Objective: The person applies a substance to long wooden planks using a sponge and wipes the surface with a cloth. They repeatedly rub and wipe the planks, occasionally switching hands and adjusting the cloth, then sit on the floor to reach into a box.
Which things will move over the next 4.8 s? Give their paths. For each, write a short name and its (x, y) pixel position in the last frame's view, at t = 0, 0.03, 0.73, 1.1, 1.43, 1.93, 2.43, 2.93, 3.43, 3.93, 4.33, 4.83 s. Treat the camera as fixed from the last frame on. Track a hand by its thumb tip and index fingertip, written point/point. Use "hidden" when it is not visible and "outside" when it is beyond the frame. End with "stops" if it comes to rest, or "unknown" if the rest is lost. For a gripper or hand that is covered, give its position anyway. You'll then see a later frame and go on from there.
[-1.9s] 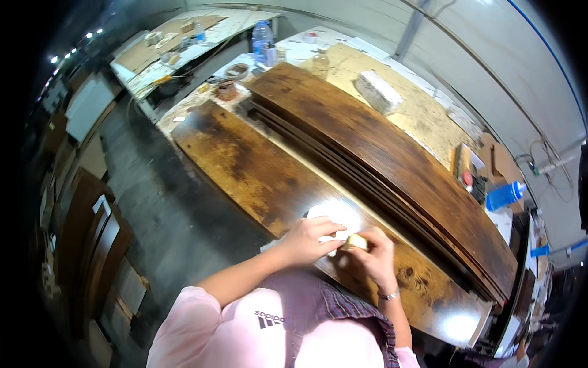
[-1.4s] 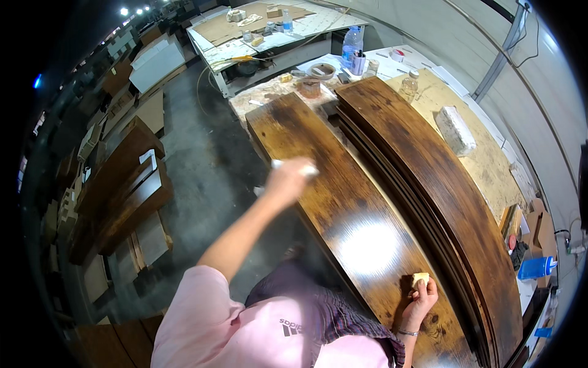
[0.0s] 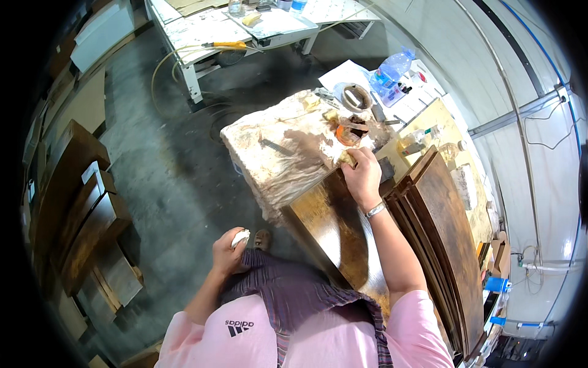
small yellow sponge: (347, 158) (346, 159) (368, 157) (370, 182) (357, 165) (402, 240) (432, 304) (427, 300) (406, 252) (419, 281) (431, 300) (428, 305)
white cloth: (240, 237) (239, 237) (238, 228) (241, 221) (241, 210) (289, 177) (384, 244) (318, 174) (365, 199) (366, 200) (369, 200) (376, 212)
left hand: (243, 240)/(241, 229) (243, 239)/(241, 228) (241, 232)/(240, 221) (243, 224)/(243, 213) (241, 212)/(244, 200) (289, 177)/(294, 161) (379, 259)/(393, 238) (335, 159)/(345, 141) (362, 216)/(378, 202) (361, 213)/(376, 200) (364, 212)/(378, 200) (381, 233)/(392, 217)
right hand: (341, 164)/(344, 159) (340, 166)/(343, 160) (362, 157)/(369, 153) (363, 176)/(373, 179) (353, 166)/(365, 169) (400, 236)/(406, 244) (434, 300)/(432, 305) (431, 296)/(428, 299) (403, 252)/(410, 255) (419, 282)/(425, 285) (429, 299)/(433, 300) (430, 306)/(435, 304)

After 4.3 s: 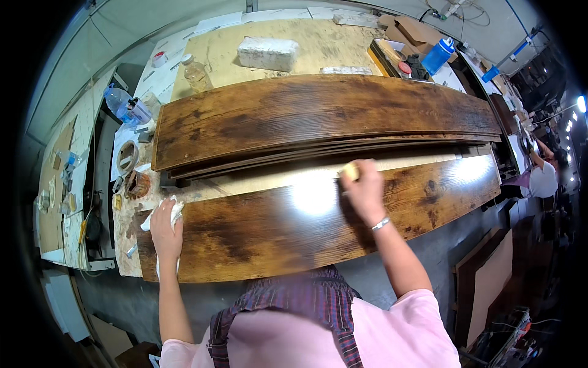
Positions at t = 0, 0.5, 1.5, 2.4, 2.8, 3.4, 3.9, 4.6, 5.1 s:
small yellow sponge: (350, 171) (363, 172) (356, 172) (447, 156) (473, 151) (489, 149) (493, 171) (483, 152) (487, 166)
white cloth: (166, 214) (178, 212) (300, 201) (407, 170) (421, 165) (435, 163) (481, 154) (443, 165) (442, 165)
left hand: (178, 220)/(172, 202) (205, 211)/(194, 193) (326, 218)/(328, 186) (421, 183)/(416, 155) (434, 179)/(428, 154) (442, 181)/(442, 156) (486, 171)/(486, 155) (445, 181)/(446, 158) (446, 181)/(445, 159)
right hand: (346, 173)/(354, 167) (364, 171)/(369, 163) (355, 175)/(361, 171) (445, 158)/(447, 154) (470, 154)/(472, 151) (486, 150)/(487, 149) (492, 168)/(493, 170) (482, 154)/(485, 152) (485, 166)/(485, 161)

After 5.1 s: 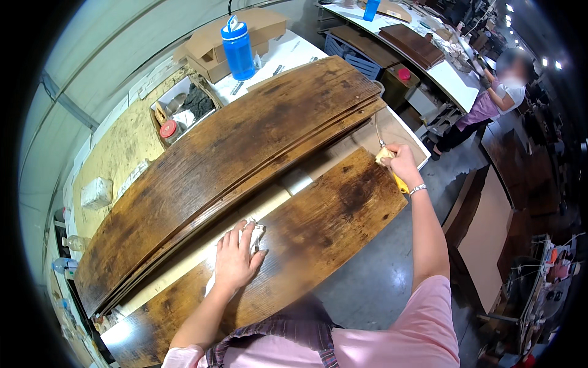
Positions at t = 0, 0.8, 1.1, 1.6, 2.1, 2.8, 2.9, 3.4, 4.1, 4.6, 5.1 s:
small yellow sponge: (383, 155) (323, 146) (337, 137) (348, 207) (349, 205) (366, 145) (365, 142) (371, 145) (405, 188) (403, 286) (412, 274)
white cloth: (246, 237) (247, 236) (249, 238) (271, 197) (300, 190) (273, 228) (273, 228) (271, 230) (268, 229) (335, 181) (382, 294)
left hand: (263, 253)/(251, 224) (263, 252)/(251, 225) (264, 251)/(252, 224) (278, 206)/(284, 184) (299, 199)/(302, 184) (275, 243)/(272, 223) (275, 243)/(271, 223) (275, 243)/(270, 222) (270, 243)/(267, 222) (337, 193)/(340, 172) (384, 285)/(394, 274)
right hand: (378, 159)/(379, 149) (321, 150)/(326, 140) (327, 141)/(335, 134) (345, 208)/(350, 197) (346, 207)/(351, 197) (364, 150)/(362, 139) (364, 147)/(362, 137) (373, 150)/(369, 139) (407, 191)/(403, 184) (400, 290)/(401, 283) (409, 278)/(413, 270)

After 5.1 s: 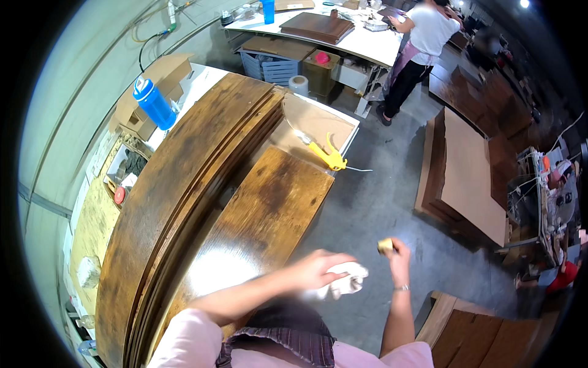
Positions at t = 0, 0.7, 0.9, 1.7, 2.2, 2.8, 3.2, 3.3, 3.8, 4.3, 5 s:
small yellow sponge: (385, 245) (324, 206) (339, 177) (265, 301) (251, 324) outside (307, 357) (317, 354) (335, 322) (272, 285) (222, 365)
white cloth: (342, 279) (221, 252) (220, 251) (221, 248) (212, 263) (206, 314) (279, 259) (297, 228) (343, 231) (158, 306) (155, 349)
left hand: (340, 269)/(349, 255) (209, 262)/(204, 244) (208, 260)/(204, 243) (210, 258)/(205, 241) (204, 270)/(196, 255) (211, 327)/(201, 309) (284, 277)/(291, 255) (302, 245)/(307, 221) (326, 228)/(346, 216) (155, 312)/(148, 297) (154, 353)/(145, 343)
right hand: (383, 250)/(384, 241) (324, 206)/(327, 195) (335, 183)/(338, 173) (273, 294)/(270, 284) (254, 324)/(250, 315) outside/(228, 367) (304, 357)/(310, 353) (314, 354)/(321, 350) (331, 323)/(338, 317) (269, 290)/(273, 281) (224, 362)/(223, 358)

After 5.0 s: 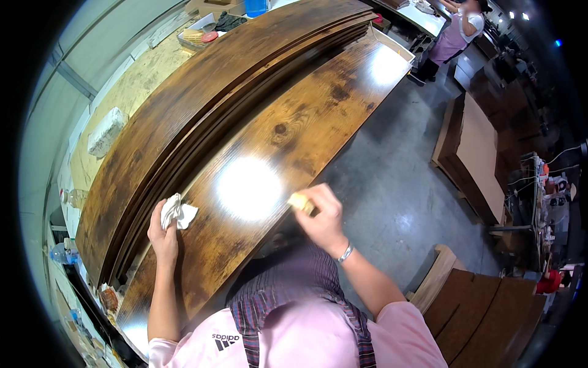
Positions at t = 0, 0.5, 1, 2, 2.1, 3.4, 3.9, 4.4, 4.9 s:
small yellow sponge: (300, 202) (262, 246) (233, 276) (201, 301) (202, 301) (162, 352) outside outside outside
white cloth: (176, 213) (180, 211) (136, 262) (143, 256) (143, 257) (134, 282) (157, 353) (164, 335) (207, 295)
left hand: (172, 221)/(165, 201) (173, 219)/(166, 201) (134, 270)/(127, 256) (140, 263)/(132, 250) (140, 264)/(131, 250) (131, 287)/(126, 276) (161, 354)/(160, 355) (170, 343)/(172, 338) (208, 300)/(211, 286)
right hand: (305, 197)/(309, 187) (265, 244)/(266, 234) (237, 272)/(239, 264) (199, 302)/(198, 294) (201, 302)/(199, 293) (165, 353)/(161, 350) outside/(218, 365) outside outside

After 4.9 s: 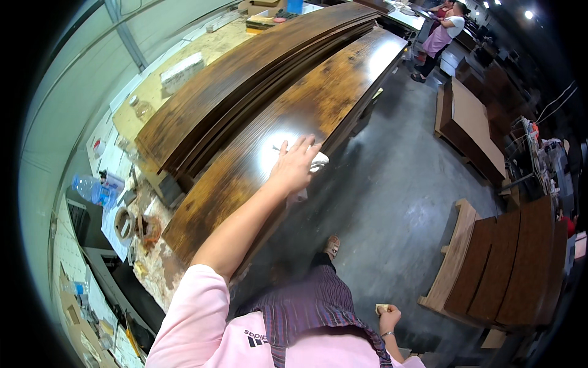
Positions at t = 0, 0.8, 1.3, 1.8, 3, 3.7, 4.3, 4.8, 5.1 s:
small yellow sponge: (381, 308) (414, 258) (419, 221) (421, 185) (420, 63) (372, 74) (357, 114) (365, 176) (346, 139)
white cloth: (309, 162) (340, 108) (375, 81) (376, 71) (414, 75) (384, 87) (373, 127) (388, 162) (371, 134)
long brown wooden plank: (289, 129) (289, 129) (289, 129) (289, 129) (289, 129) (289, 129) (282, 144) (290, 146) (283, 132)
left hand: (307, 172)/(317, 145) (347, 114)/(343, 95) (380, 81)/(377, 68) (377, 70)/(372, 55) (417, 69)/(411, 72) (377, 83)/(366, 74) (362, 123)/(350, 113) (377, 173)/(356, 189) (357, 140)/(339, 148)
right hand: (378, 308)/(382, 307) (411, 257)/(413, 256) (418, 231)/(420, 233) (420, 183)/(421, 185) (420, 65)/(419, 61) (374, 81)/(358, 65) (359, 106)/(339, 93) (361, 61)/(357, 56) (338, 52)/(343, 42)

